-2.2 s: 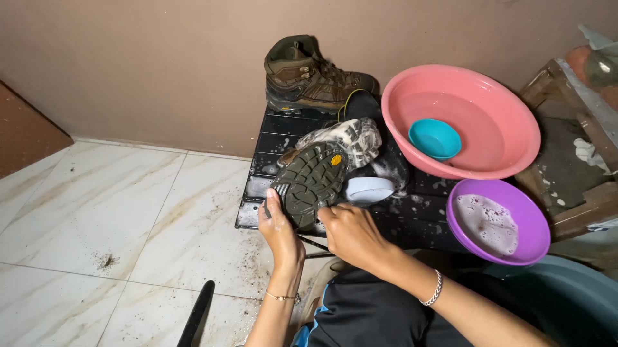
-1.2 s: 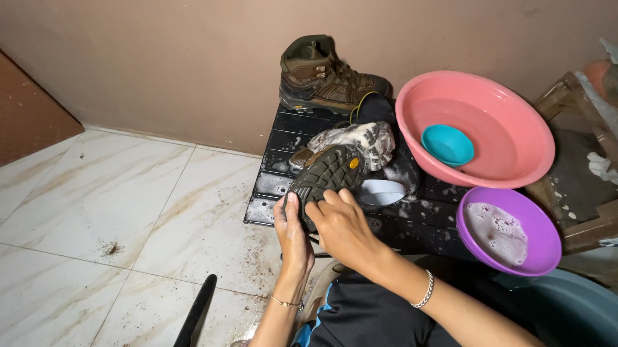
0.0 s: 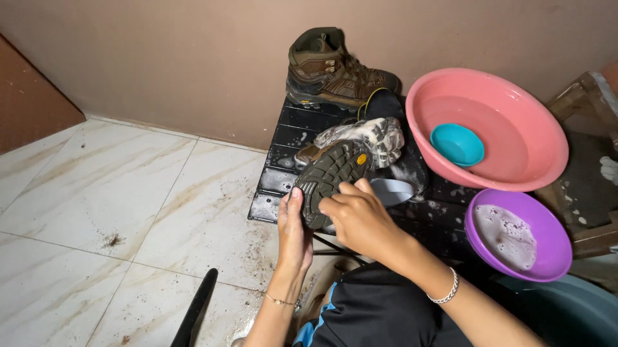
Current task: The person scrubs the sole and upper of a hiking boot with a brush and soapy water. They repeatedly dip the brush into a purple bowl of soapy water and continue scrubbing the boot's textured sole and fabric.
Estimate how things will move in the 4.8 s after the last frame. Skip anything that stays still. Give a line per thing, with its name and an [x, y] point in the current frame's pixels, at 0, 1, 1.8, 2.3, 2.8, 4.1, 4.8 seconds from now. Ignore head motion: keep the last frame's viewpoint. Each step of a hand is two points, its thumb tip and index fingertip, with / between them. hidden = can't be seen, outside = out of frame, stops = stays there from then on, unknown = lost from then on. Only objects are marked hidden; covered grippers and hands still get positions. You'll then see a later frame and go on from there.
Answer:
soapy hiking boot: [345, 167] [344, 173] [344, 168] [343, 168] [343, 167] [333, 175] [335, 172]
left hand: [294, 188]/[300, 191] [292, 193]/[296, 193] [305, 196]/[299, 196] [306, 194]/[300, 195] [301, 194]/[299, 194] [279, 189]/[282, 192] [274, 181]/[282, 188]
right hand: [332, 210]/[330, 218] [319, 216]/[318, 221] [318, 188]/[321, 197] [318, 186]/[319, 194] [316, 194]/[319, 203] [340, 189]/[333, 192] [352, 194]/[355, 195]

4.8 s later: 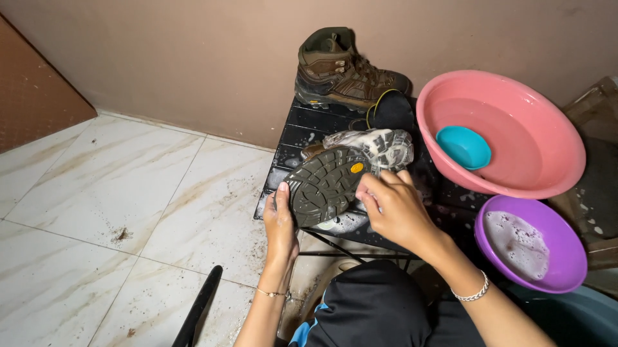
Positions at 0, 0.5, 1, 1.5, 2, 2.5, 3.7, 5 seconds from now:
right hand: [360, 197]/[364, 198] [354, 211]/[352, 212] [345, 216]/[349, 215] [354, 209]/[358, 210] [355, 206]/[362, 209] [353, 211]/[359, 214] [360, 209]/[366, 211] [354, 201]/[360, 206]

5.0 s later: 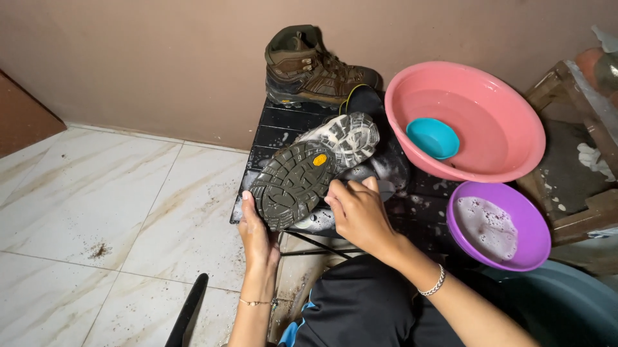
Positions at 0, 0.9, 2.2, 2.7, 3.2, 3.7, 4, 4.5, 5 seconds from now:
soapy hiking boot: [311, 169] [311, 175] [316, 177] [317, 179] [318, 179] [315, 181] [313, 179] [312, 175] [325, 172]
pale blue scrub brush: [380, 190] [380, 190] [380, 190] [380, 190] [380, 190] [380, 190] [380, 190] [375, 198] [492, 220]
thin metal pick: hidden hidden hidden hidden hidden [401, 194] [398, 193] [404, 199] [411, 204]
left hand: [246, 189]/[265, 192] [246, 190]/[263, 192] [251, 198]/[263, 202] [263, 204]/[269, 209] [261, 202]/[267, 205] [253, 197]/[257, 197] [244, 194]/[253, 195] [244, 186]/[256, 192] [267, 177]/[270, 176]
right hand: [327, 199]/[334, 203] [339, 190]/[345, 193] [322, 192]/[324, 195] [322, 182]/[331, 186] [322, 187]/[327, 191] [409, 192]/[414, 189] [402, 190]/[407, 189] [369, 206]/[369, 196] [482, 203]/[480, 208]

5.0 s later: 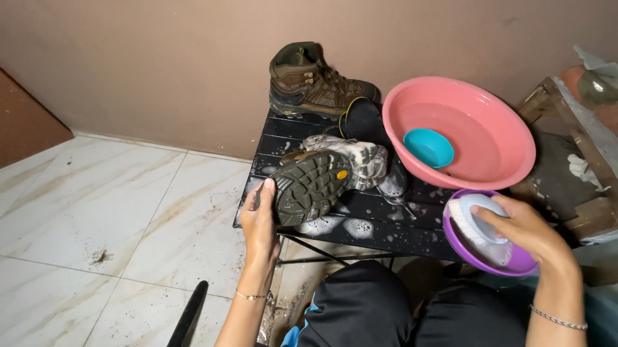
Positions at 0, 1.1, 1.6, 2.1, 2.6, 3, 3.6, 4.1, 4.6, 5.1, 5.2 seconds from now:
soapy hiking boot: [324, 177] [324, 168] [322, 162] [320, 167] [323, 161] [324, 162] [317, 167] [324, 173] stops
pale blue scrub brush: [480, 218] [299, 196] [296, 181] [316, 197] [309, 191] [317, 197] [347, 186] [377, 211] stops
left hand: [269, 181]/[272, 180] [281, 160]/[282, 171] [283, 162]/[282, 171] [284, 159]/[283, 169] [297, 157]/[289, 166] [295, 156]/[289, 166] [292, 157]/[287, 167] [278, 165]/[277, 175] [278, 171]/[276, 180] [275, 178]/[274, 182] [274, 179]/[272, 182]
right hand: [475, 208]/[474, 212] [300, 202]/[311, 192] [288, 187]/[307, 185] [313, 204]/[330, 201] [297, 206]/[310, 195] [301, 219]/[312, 207] [331, 192]/[353, 187] [364, 203]/[377, 201] [424, 145]/[432, 142] [422, 160]/[429, 168] [425, 162]/[430, 172]

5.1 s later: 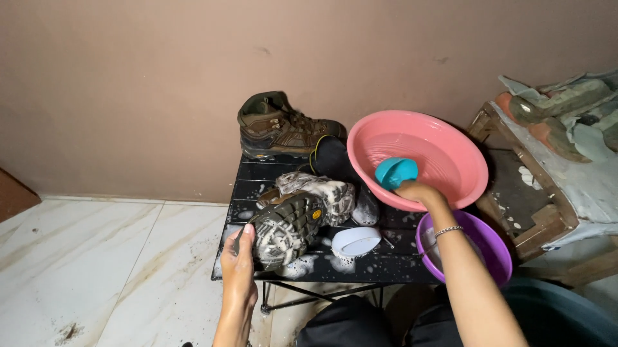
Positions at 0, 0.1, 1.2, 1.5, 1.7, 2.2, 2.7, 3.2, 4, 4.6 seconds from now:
soapy hiking boot: [297, 216] [297, 217] [298, 220] [295, 219] [292, 215] [285, 218] [302, 204] [292, 217] [290, 205] [308, 205]
pale blue scrub brush: [355, 242] [355, 242] [460, 247] [437, 209] [326, 222] [315, 195] [299, 230] [308, 200] [374, 176] [354, 180]
small teal bowl: [396, 173] [396, 176] [366, 194] stops
left hand: [249, 228]/[249, 230] [247, 228]/[248, 231] [246, 229]/[246, 222] [243, 228]/[245, 219] [249, 219]/[250, 214] [250, 221]/[255, 210] [260, 216]/[262, 206] [253, 232]/[265, 210] [293, 195]/[269, 180] [321, 145]/[307, 145]
right hand: [393, 189]/[400, 195] [395, 190]/[402, 199] [434, 242]/[442, 219] [425, 220]/[440, 217] [311, 245]/[325, 222] [291, 210]/[311, 197] [278, 249]/[293, 231] [287, 210]/[300, 196] [352, 186]/[374, 188] [333, 183]/[358, 183]

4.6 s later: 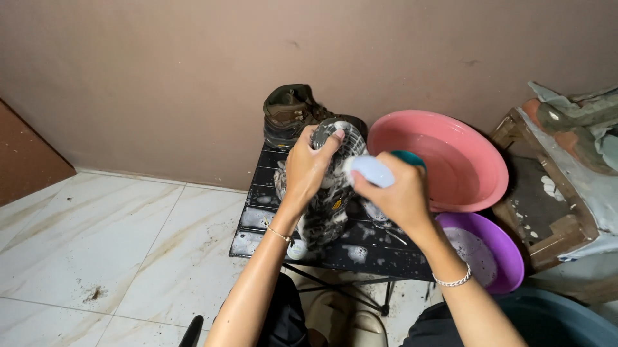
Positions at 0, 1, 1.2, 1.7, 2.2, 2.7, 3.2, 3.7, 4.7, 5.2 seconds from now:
soapy hiking boot: [326, 188] [318, 186] [317, 190] [314, 187] [314, 188] [312, 188] [313, 188] [311, 186] [310, 181] [310, 181]
pale blue scrub brush: [371, 172] [349, 192] [353, 181] [337, 198] [356, 186] [343, 188] [359, 170] [341, 191] [343, 190] [331, 208]
left hand: [344, 131]/[330, 132] [325, 142]/[316, 135] [327, 144]/[317, 134] [309, 142]/[308, 133] [296, 147]/[304, 134] [303, 150]/[298, 136] [317, 156]/[298, 135] [311, 153]/[296, 135] [311, 143]/[296, 129] [309, 143]/[294, 131]
right hand: [352, 170]/[375, 172] [328, 194]/[347, 198] [339, 177]/[353, 185] [320, 200]/[345, 202] [340, 187]/[361, 192] [326, 189]/[344, 194] [342, 166]/[362, 174] [322, 195]/[338, 197] [328, 189]/[346, 194] [316, 215]/[335, 207]

